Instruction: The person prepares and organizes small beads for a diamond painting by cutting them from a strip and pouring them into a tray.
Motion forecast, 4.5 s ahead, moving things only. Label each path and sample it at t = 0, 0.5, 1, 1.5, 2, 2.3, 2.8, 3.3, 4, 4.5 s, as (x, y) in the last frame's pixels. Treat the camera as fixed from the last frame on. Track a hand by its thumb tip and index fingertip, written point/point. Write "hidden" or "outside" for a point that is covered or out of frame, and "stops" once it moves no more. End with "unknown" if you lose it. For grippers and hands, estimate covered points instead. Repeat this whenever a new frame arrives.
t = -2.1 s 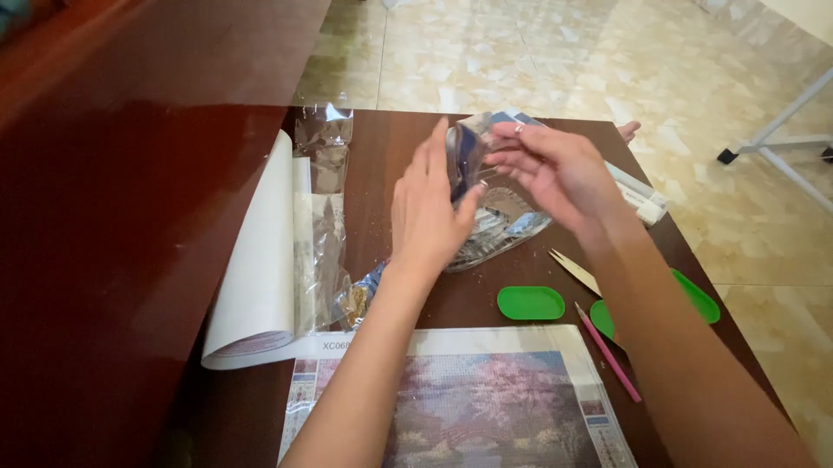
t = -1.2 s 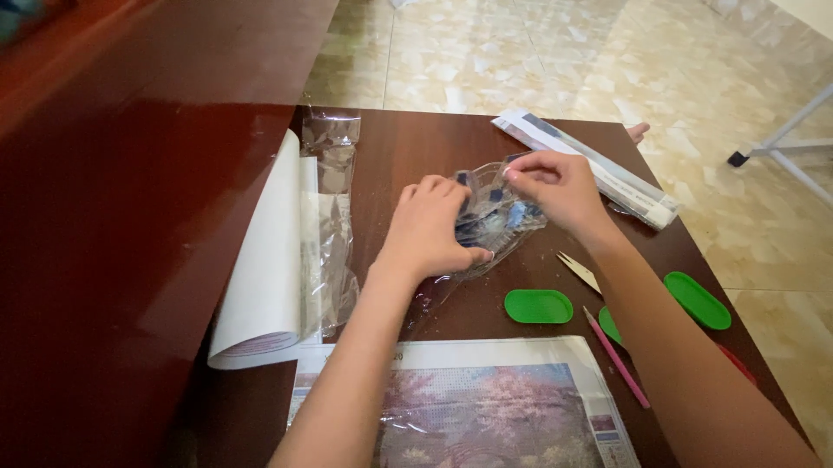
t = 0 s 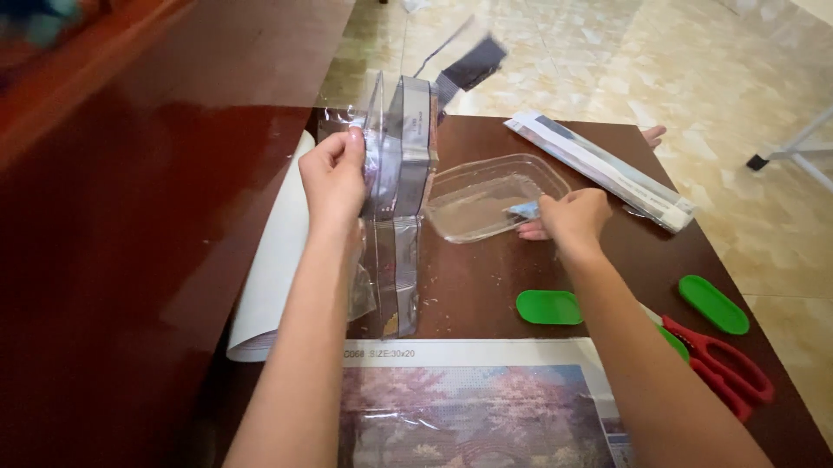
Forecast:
long strip of bead packets: (404, 182) (386, 209) (372, 223) (356, 230) (347, 210) (353, 207) (368, 211) (370, 209) (399, 257) (397, 279)
short folded strip of bead packets: hidden (407, 145) (383, 151) (407, 159) stops
left hand: (355, 138)/(372, 145) (348, 161)/(364, 170) (318, 174)/(334, 182) (326, 132)/(341, 154) (333, 140)/(354, 135) (353, 153)/(363, 131) (359, 176)/(347, 125) (344, 212)/(358, 162) (424, 151)/(420, 161) (425, 204)/(441, 174)
right hand: (547, 203)/(545, 219) (585, 201)/(585, 213) (400, 204)/(404, 198) (365, 208)/(363, 189) (366, 270)/(360, 268) (372, 271)/(362, 264) (399, 196)/(396, 180) (509, 148)/(512, 126) (452, 168)/(455, 140) (603, 269)/(605, 247)

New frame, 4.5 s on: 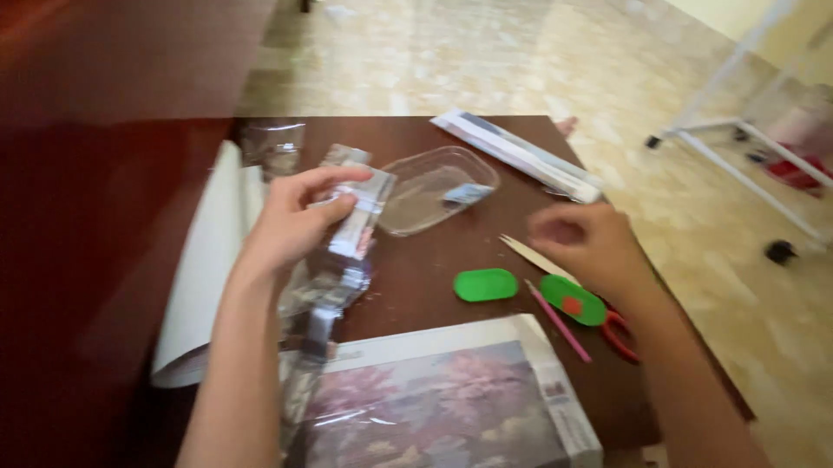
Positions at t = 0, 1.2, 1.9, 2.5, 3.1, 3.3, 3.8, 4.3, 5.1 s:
long strip of bead packets: (338, 279) (339, 289) (332, 290) (327, 308) stops
red-handled scissors: (586, 289) (569, 267) (607, 213) (446, 249) (432, 255) (430, 255) (425, 259) (429, 258) (436, 257)
left hand: (358, 203)/(370, 173) (377, 219)/(378, 191) (362, 219)/(358, 174) (359, 238)/(341, 170) (369, 248)/(357, 177) (366, 250)/(355, 180) stops
right hand: (530, 247)/(529, 227) (593, 298)/(596, 262) (597, 241)/(603, 199) (497, 234)/(460, 256) (494, 242)/(458, 252) (489, 244)/(457, 255) (483, 251)/(460, 272) (482, 259)/(470, 280) (482, 269)/(460, 276)

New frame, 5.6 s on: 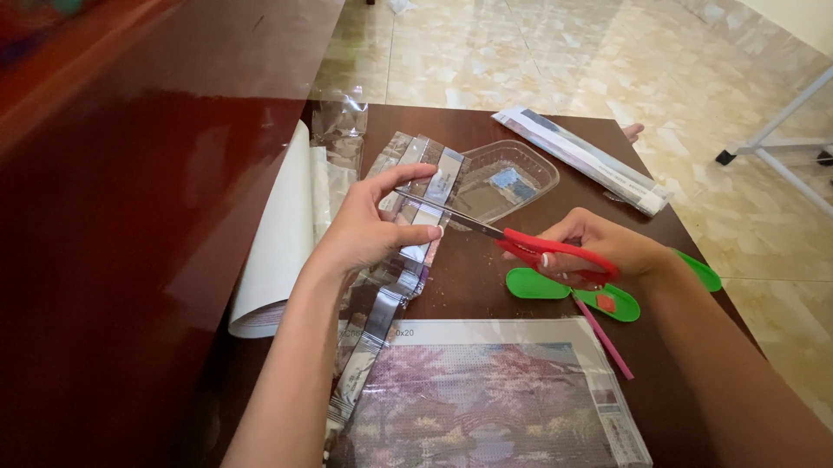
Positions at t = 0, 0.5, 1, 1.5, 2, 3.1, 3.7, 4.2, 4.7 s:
long strip of bead packets: (388, 291) (389, 293) (398, 307) (404, 318) (401, 298) (382, 295) stops
red-handled scissors: (517, 242) (547, 196) (498, 203) (449, 169) (482, 130) (533, 232) (531, 232) stops
left hand: (439, 241)/(434, 170) (415, 231)/(397, 160) (398, 221)/(363, 151) (438, 239)/(393, 112) (425, 215)/(419, 194) (417, 211)/(403, 158) (427, 224)/(417, 169) stops
right hand: (541, 263)/(522, 270) (537, 232)/(525, 230) (488, 239)/(482, 222) (430, 211)/(437, 187) (442, 171)/(459, 144) (555, 256)/(545, 262) (550, 255)/(544, 259) (547, 260)/(528, 260) (548, 258)/(525, 250)

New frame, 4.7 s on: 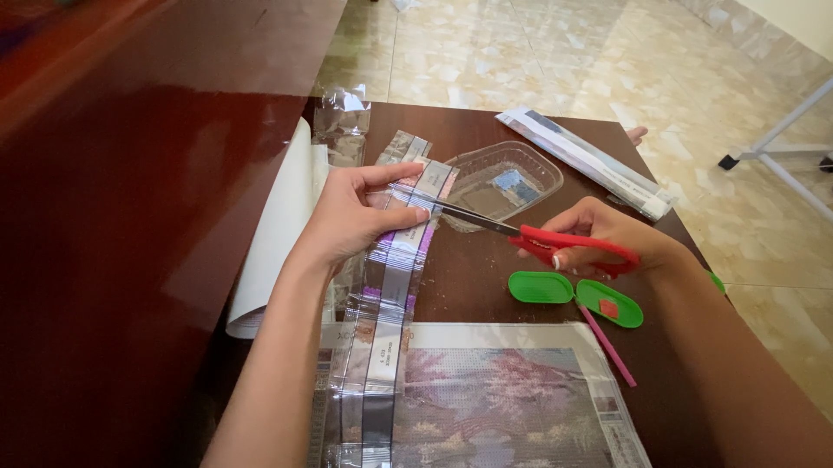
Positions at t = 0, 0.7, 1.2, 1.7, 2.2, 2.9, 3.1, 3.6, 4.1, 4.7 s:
long strip of bead packets: (387, 302) (397, 303) (398, 301) (397, 309) (388, 310) (351, 221) (348, 207) (362, 221) stops
red-handled scissors: (528, 238) (524, 239) (523, 242) (520, 243) (488, 212) (484, 131) (477, 135) (400, 99) (523, 148) (632, 199)
small packet of pink beads: hidden hidden hidden (438, 183) (381, 167) (338, 143) (316, 138) (273, 136) (417, 167) (525, 250)
left hand: (423, 228)/(417, 173) (434, 231)/(428, 171) (432, 232)/(428, 170) (435, 238)/(429, 176) (410, 201)/(383, 147) (331, 138)/(334, 139) (327, 141)/(312, 131) (328, 169)/(293, 135) (412, 202)/(405, 183) (522, 209)/(528, 209)
right hand: (552, 263)/(528, 254) (547, 268)/(524, 259) (541, 272)/(520, 258) (538, 270)/(518, 263) (459, 269)/(471, 247) (426, 164)/(449, 170) (411, 144)/(431, 160) (364, 130)/(387, 132) (451, 183)/(484, 180) (573, 232)/(596, 229)

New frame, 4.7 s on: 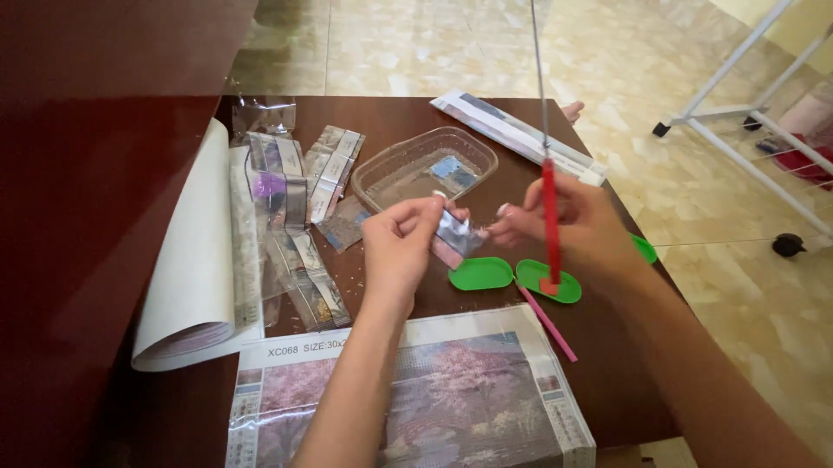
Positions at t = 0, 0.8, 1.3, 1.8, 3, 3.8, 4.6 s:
red-handled scissors: (548, 175) (515, 238) (501, 248) (502, 250) (596, 236) (549, 213) (547, 215)
small packet of pink beads: (454, 238) (421, 233) (416, 240) (420, 241) (536, 203) (440, 238) (482, 234)
left hand: (446, 196)/(453, 196) (410, 203)/(392, 181) (403, 212)/(380, 185) (407, 210)/(379, 184) (533, 179)/(500, 173) (429, 211)/(421, 195) (476, 206)/(475, 180)
right hand: (496, 215)/(519, 209) (502, 279)/(495, 243) (495, 293)/(489, 253) (494, 291)/(490, 252) (574, 270)/(593, 235) (558, 243)/(571, 213) (504, 227)/(501, 258)

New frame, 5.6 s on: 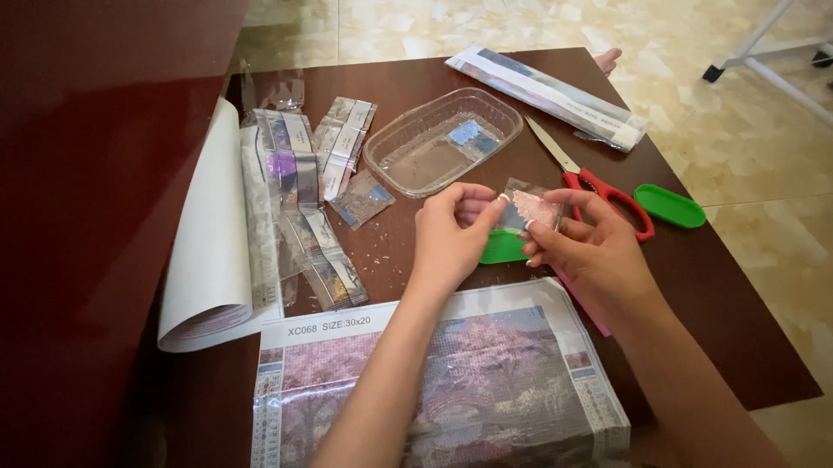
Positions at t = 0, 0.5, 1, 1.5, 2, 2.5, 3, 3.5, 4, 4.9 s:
left hand: (502, 205)/(494, 198) (495, 218)/(493, 204) (496, 225)/(496, 207) (494, 226)/(493, 209) (496, 229)/(498, 211) (499, 234)/(506, 215) (500, 235)/(505, 218) (494, 237)/(498, 221) stops
right hand: (533, 227)/(547, 195) (527, 231)/(542, 180) (527, 234)/(541, 179) (523, 237)/(542, 166) (518, 234)/(529, 190) (528, 234)/(535, 217) (524, 231)/(531, 211) (522, 232)/(525, 212) (516, 232)/(527, 214) (520, 234)/(523, 203)

